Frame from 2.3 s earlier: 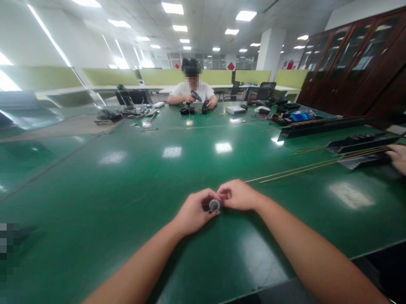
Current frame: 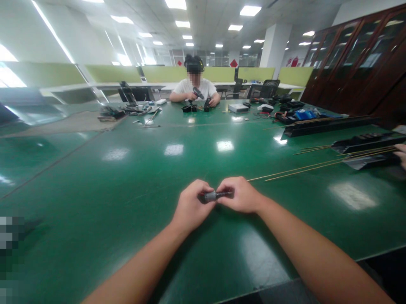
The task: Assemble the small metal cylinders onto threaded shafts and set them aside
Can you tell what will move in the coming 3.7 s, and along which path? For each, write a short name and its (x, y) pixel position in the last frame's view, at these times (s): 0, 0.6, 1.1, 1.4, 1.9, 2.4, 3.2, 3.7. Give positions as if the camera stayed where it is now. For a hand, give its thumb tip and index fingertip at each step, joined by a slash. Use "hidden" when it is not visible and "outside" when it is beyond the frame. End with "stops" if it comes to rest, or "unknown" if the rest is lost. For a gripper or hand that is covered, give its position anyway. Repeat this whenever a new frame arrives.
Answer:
small metal cylinder with threaded shaft: (213, 196) (212, 197) (210, 195) (208, 194) (206, 193) (204, 192) (203, 191) (200, 188)
left hand: (214, 198)/(212, 196) (214, 199)/(211, 196) (213, 197)/(210, 195) (210, 197)/(207, 194) (207, 196)/(205, 191) (206, 194)/(203, 190) (206, 193)/(203, 188) (206, 192)/(201, 187)
right hand: (221, 200)/(218, 198) (221, 200)/(220, 198) (220, 200)/(221, 197) (221, 199)/(222, 195) (222, 196)/(223, 192) stops

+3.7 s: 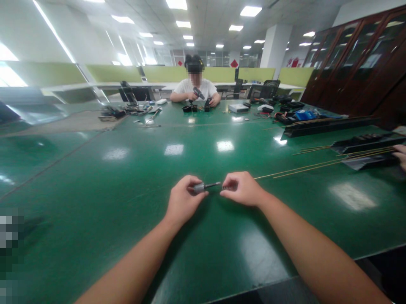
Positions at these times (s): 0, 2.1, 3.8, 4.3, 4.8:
left hand: (206, 191)/(201, 186) (215, 208)/(223, 200) unknown
right hand: (222, 194)/(225, 191) (219, 205)/(223, 204) (217, 208)/(217, 204) (218, 209)/(217, 204) (226, 205)/(228, 207)

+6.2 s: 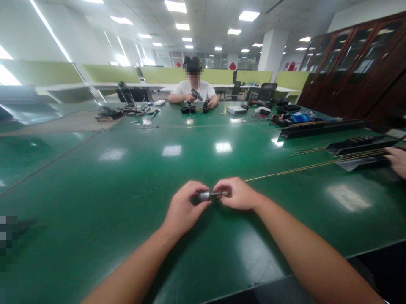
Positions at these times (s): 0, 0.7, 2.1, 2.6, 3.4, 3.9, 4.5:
right hand: (222, 200)/(214, 196) (215, 206)/(212, 195) (229, 198)/(216, 194) (218, 204)/(214, 201) (218, 206)/(216, 204) stops

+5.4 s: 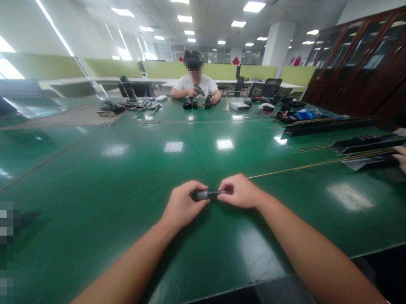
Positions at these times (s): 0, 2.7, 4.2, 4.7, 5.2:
small metal cylinder with threaded shaft: hidden hidden outside (66, 249) (113, 218)
left hand: (206, 199)/(207, 192) (146, 225)/(149, 219) unknown
right hand: (220, 198)/(220, 197) (218, 203)/(219, 202) (218, 204)/(222, 205) (218, 205)/(221, 205) (220, 199)/(223, 201)

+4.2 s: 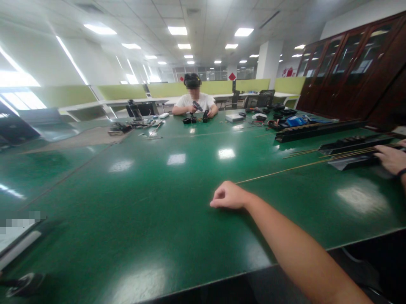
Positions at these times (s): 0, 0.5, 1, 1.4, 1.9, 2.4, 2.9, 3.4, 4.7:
small metal cylinder with threaded shaft: (25, 285) (89, 243) (123, 221) (199, 194) (201, 198) (206, 204) (204, 203) (204, 204) (202, 201)
right hand: (211, 206)/(216, 208) (212, 207)/(215, 208) (212, 201)/(216, 204) (210, 192)/(216, 199) (212, 207)/(217, 204) (213, 214)/(211, 203) (214, 210)/(209, 202) (213, 209)/(209, 206) (214, 204)/(209, 202)

